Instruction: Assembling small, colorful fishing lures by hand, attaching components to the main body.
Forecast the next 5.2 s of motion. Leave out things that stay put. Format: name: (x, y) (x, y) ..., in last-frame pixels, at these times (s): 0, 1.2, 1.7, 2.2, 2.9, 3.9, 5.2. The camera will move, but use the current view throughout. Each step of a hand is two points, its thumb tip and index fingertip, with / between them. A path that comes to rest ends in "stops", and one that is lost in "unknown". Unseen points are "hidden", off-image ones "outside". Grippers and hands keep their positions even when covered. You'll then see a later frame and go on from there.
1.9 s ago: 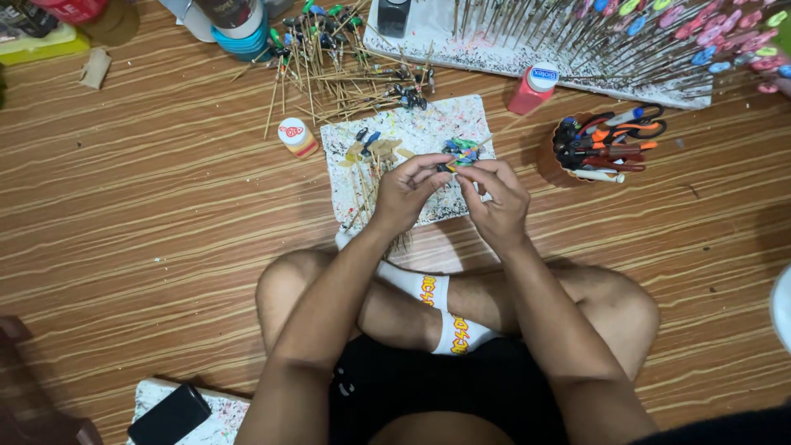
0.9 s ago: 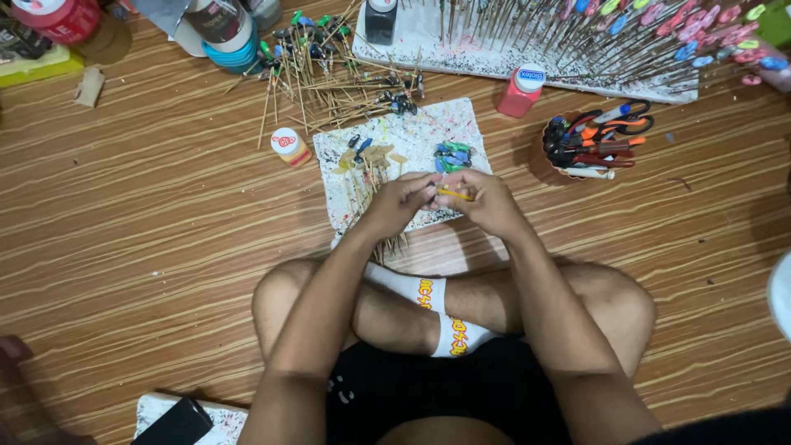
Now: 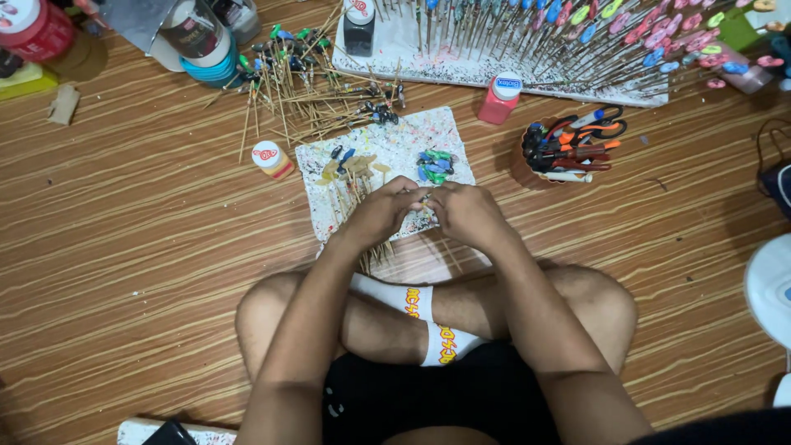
dark blue lure body on a wooden stick: (418, 197) (418, 184) (420, 192) (414, 182) (420, 186) (415, 181) (415, 188)
small yellow pick tool: hidden (433, 185) (433, 187) (436, 179) (430, 194) hidden (449, 193)
left hand: (417, 206)/(430, 193) (430, 199)/(425, 173) (427, 200)/(429, 172) (411, 187)/(413, 173) (425, 192)/(415, 183) (417, 187)/(406, 191) (421, 197)/(423, 177)
right hand: (432, 204)/(440, 208) (426, 190)/(429, 174) (430, 188)/(432, 181) (438, 177)/(430, 179) (415, 200)/(414, 184) (416, 197)/(430, 165) (438, 188)/(431, 183)

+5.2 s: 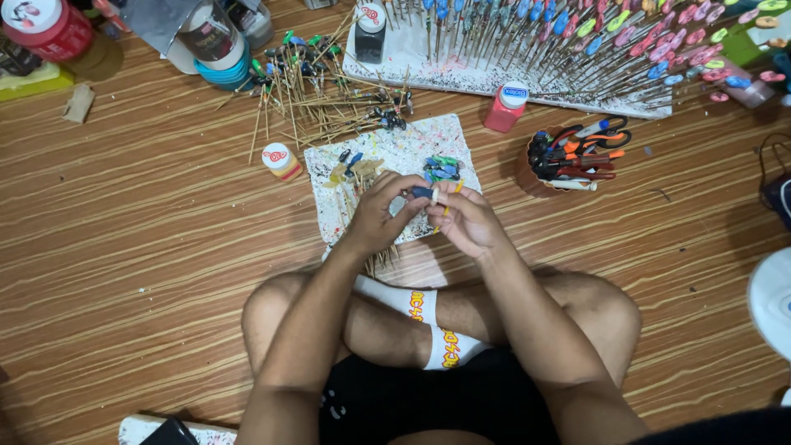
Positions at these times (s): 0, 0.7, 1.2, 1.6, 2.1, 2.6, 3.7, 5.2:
dark blue lure body on a wooden stick: (420, 193) (346, 168) (346, 168) (353, 177) stops
small yellow pick tool: (452, 200) (468, 201) (470, 198) (458, 203) (449, 204) (460, 201) hidden (462, 206)
small black and green lure shell: (435, 195) (457, 183) (452, 189) (431, 198) (424, 203) (431, 201) stops
left hand: (426, 202)/(427, 183) (351, 176)/(349, 179) (350, 170)/(345, 166) (432, 203)/(424, 194) (426, 212)/(420, 200) (424, 202)/(421, 191) (424, 203)/(430, 199) (429, 203)/(423, 190)
right hand: (442, 195)/(435, 190) (462, 186)/(461, 181) (455, 189)/(453, 183) (436, 201)/(434, 191) (430, 209)/(425, 201) (442, 199)/(440, 204) (427, 208)/(426, 193) (430, 203)/(427, 189)

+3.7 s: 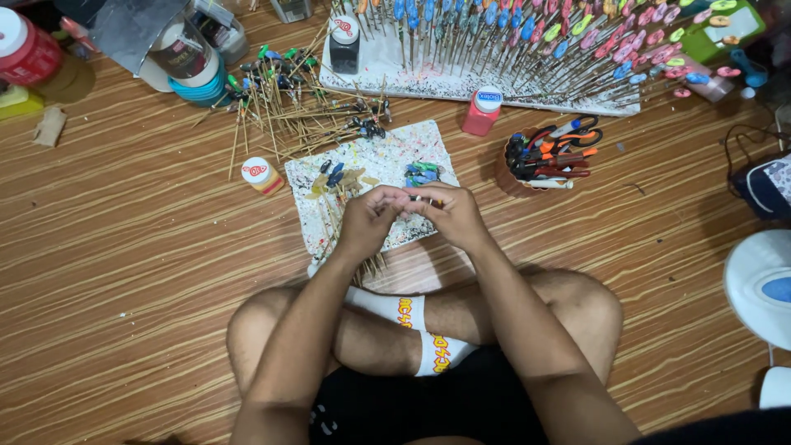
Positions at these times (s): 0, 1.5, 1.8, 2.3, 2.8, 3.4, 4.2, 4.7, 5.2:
left hand: (404, 202)/(411, 198) (410, 202)/(403, 190) (408, 202)/(401, 188) (402, 196)/(401, 183) (411, 199)/(409, 189) (410, 198)/(408, 192) (410, 203)/(412, 194) (411, 201)/(406, 190) (413, 204)/(410, 196)
right hand: (408, 207)/(406, 192) (410, 201)/(407, 188) (416, 201)/(417, 190) (417, 196)/(416, 186) (417, 196)/(418, 189) (423, 193)/(417, 187) (417, 195)/(416, 190) (425, 192)/(419, 186) (417, 196)/(416, 190)

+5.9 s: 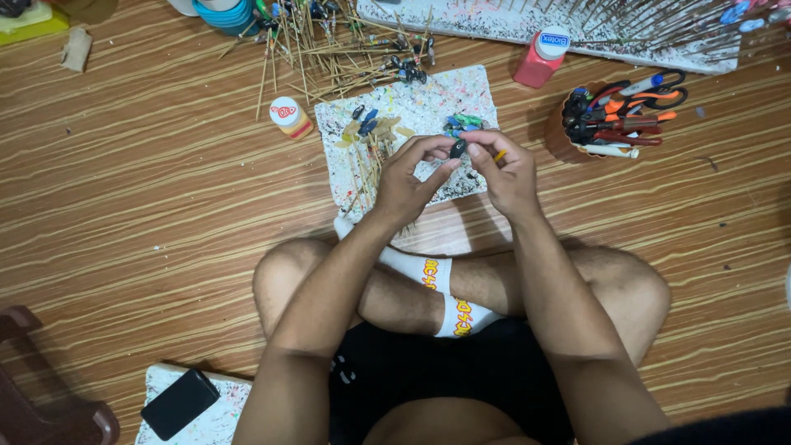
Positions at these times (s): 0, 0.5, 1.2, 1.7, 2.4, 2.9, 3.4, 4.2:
small yellow pick tool: (499, 156) (488, 163) (486, 160) (477, 163) (475, 166) (477, 168) (511, 145) (464, 165)
small black and green lure shell: (457, 148) (454, 149) (452, 150) (447, 149) (448, 147) (448, 147) (479, 130) (453, 151)
left hand: (459, 163)/(453, 142) (452, 159)/(449, 152) (446, 156)/(444, 148) (437, 146)/(437, 142) (435, 144)/(438, 136) (440, 147)/(436, 141) (431, 139)/(430, 131) (416, 145)/(415, 139)
right hand: (470, 147)/(461, 136) (458, 154)/(454, 145) (453, 156)/(452, 139) (444, 163)/(451, 142) (445, 159)/(451, 143) (449, 156)/(451, 142) (479, 138)/(483, 124) (454, 164)/(455, 158)

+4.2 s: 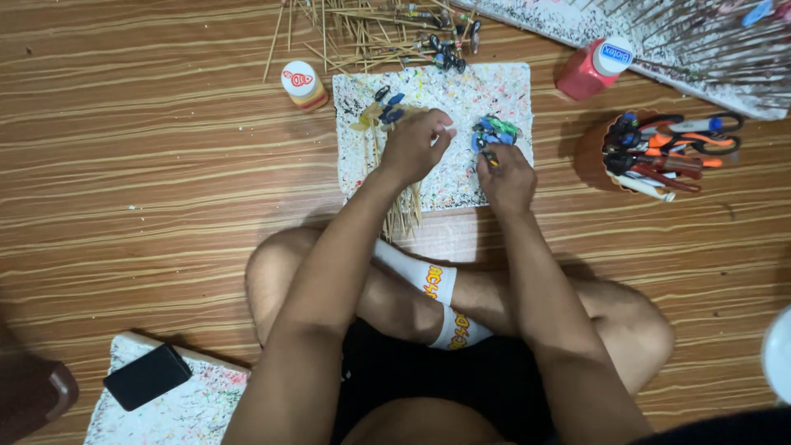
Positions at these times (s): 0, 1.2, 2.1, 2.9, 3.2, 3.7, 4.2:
small yellow pick tool: (492, 161) (507, 159) (526, 171) (503, 147) (498, 150) (500, 157) (509, 157)
black lure body on a wooden stick: (382, 93) (385, 97) (490, 144) (489, 144) (484, 145) stops
left hand: (449, 133)/(449, 125) (380, 105)/(379, 101) (504, 167)/(501, 112) (497, 160)/(500, 132) (495, 157)/(498, 134) (492, 157)/(501, 134) (488, 162)/(491, 136)
right hand: (481, 158)/(484, 152) (486, 151)/(488, 146) (510, 158)/(503, 148) (509, 154)/(509, 151) (507, 155)/(501, 150) (497, 163)/(497, 159) (499, 158)/(503, 148)

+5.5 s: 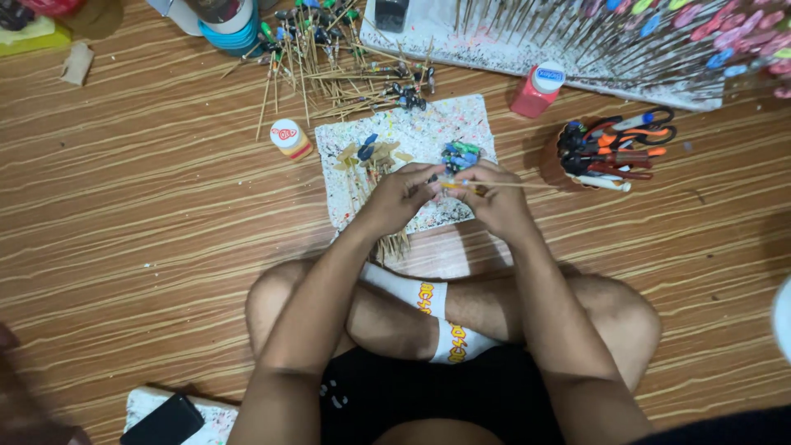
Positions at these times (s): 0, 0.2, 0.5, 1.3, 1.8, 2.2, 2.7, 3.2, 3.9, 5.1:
black lure body on a wooden stick: (434, 179) (434, 188) (436, 191) (438, 187) (435, 183) (433, 178) (442, 180) (445, 198) (434, 180) (438, 178)
left hand: (437, 189)/(444, 169) (431, 193)/(440, 174) (433, 195)/(444, 175) (435, 196)/(450, 177) (443, 189)/(446, 181) (438, 183)/(445, 169) (449, 191)/(451, 171) (454, 210)/(464, 179) (441, 188)/(430, 173) (439, 184)/(448, 164)
right hand: (449, 194)/(453, 182) (452, 196)/(449, 195) (455, 196)/(453, 196) (461, 199)/(456, 188) (451, 195)/(454, 188) (439, 191)/(447, 190) (448, 191)/(454, 176) (457, 192)/(458, 189) (427, 192)/(432, 165) (430, 190)/(437, 172)

